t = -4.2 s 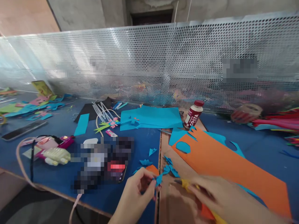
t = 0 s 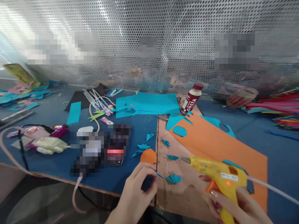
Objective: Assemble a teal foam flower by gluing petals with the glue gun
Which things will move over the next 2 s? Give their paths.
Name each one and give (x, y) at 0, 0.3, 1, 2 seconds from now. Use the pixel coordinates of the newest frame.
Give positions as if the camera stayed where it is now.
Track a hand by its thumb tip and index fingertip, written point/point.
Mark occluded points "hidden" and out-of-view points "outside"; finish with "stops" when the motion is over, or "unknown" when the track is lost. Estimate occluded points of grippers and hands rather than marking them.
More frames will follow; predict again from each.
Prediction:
teal foam flower base: (160, 176) (159, 170) (168, 184) (170, 182)
teal foam petal: (174, 179) (174, 179) (172, 182) (173, 186)
left hand: (152, 177)/(158, 178) (153, 173)/(157, 174) (168, 188)/(168, 184) (163, 189)/(171, 193)

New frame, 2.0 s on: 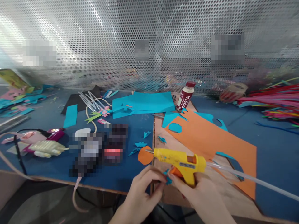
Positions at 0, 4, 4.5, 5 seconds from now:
yellow glue gun: (186, 164) hidden (208, 158) (199, 153)
teal foam flower base: (166, 175) (160, 175) (154, 171) (154, 171)
left hand: (160, 182)/(167, 185) (156, 176)/(155, 165) (150, 172)/(148, 166) (148, 174)/(149, 173)

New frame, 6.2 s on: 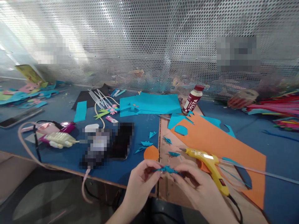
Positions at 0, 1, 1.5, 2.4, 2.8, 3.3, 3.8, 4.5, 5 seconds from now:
teal foam flower base: (164, 170) (163, 171) (161, 168) (164, 177) (162, 174) (160, 166) (159, 166) (159, 168) (157, 170)
teal foam petal: (170, 170) (168, 171) (168, 168) (171, 179) (169, 176) (166, 169) (165, 168) (164, 169) (162, 171)
left hand: (161, 171)/(160, 171) (164, 172)/(156, 160) (165, 172)/(152, 149) (166, 179)/(165, 174) (166, 177)/(164, 174) (164, 168)/(162, 175) (164, 168)/(163, 173) (164, 172)/(164, 173) (164, 173)/(163, 178)
right hand: (174, 172)/(173, 174) (172, 174)/(170, 177) (171, 172)/(172, 176) (173, 181)/(171, 181) (171, 177)/(169, 179) (170, 173)/(169, 173) (169, 170)/(169, 175) (168, 170)/(167, 174) (166, 171)/(166, 177)

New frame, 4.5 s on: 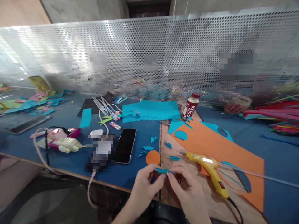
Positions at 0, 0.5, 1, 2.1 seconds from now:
left hand: (165, 174)/(166, 176) (165, 175)/(165, 180) (164, 172)/(162, 178) (165, 176)/(160, 181)

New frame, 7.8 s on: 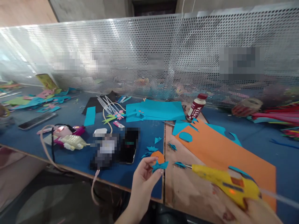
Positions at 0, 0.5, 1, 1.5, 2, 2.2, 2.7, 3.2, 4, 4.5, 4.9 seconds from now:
teal foam flower base: (159, 166) (156, 163) (158, 164) (159, 163) (163, 168) (164, 169) (163, 172) (163, 173) (163, 174) (164, 177) (164, 178)
teal foam petal: (164, 166) (161, 162) (163, 164) (164, 163) (168, 169) (168, 169) (168, 173) (167, 174) (167, 174) (168, 177) (168, 179)
teal foam petal: (179, 165) (179, 165) (181, 164) (184, 166) (182, 173) (177, 171) (174, 173) (173, 174) (173, 175) (176, 179) (178, 182)
left hand: (161, 169)/(157, 160) (159, 165)/(154, 163) (160, 166)/(154, 166) (159, 164)/(155, 165) (163, 170)/(159, 169) (164, 171)/(159, 170) (164, 173)/(161, 171) (164, 175)/(161, 172) (167, 176)/(164, 175) (168, 179)/(166, 178) (169, 182)/(165, 180)

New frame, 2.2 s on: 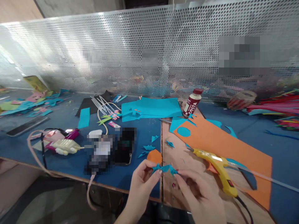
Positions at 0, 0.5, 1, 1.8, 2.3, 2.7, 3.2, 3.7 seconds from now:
teal foam flower base: (161, 168) (160, 171) (159, 172) (160, 173) (161, 176) (161, 177) (161, 178) (155, 166)
teal foam petal: (165, 168) (164, 172) (163, 173) (164, 173) (165, 176) (165, 178) (164, 178) (159, 165)
teal foam petal: (172, 170) (170, 173) (169, 174) (169, 175) (171, 179) (174, 182) (173, 182) (162, 169)
left hand: (160, 170)/(156, 170) (161, 173)/(157, 170) (161, 174)/(158, 171) (164, 175)/(161, 173) (165, 178)/(163, 177) (166, 181)/(162, 179) (166, 182)/(163, 179) (158, 168)/(153, 168)
right hand: (178, 177)/(177, 175) (175, 184)/(173, 178) (176, 184)/(170, 181) (173, 183)/(170, 181) (168, 181)/(168, 178) (170, 181)/(169, 183) (170, 179)/(169, 184) (176, 155)/(169, 146)

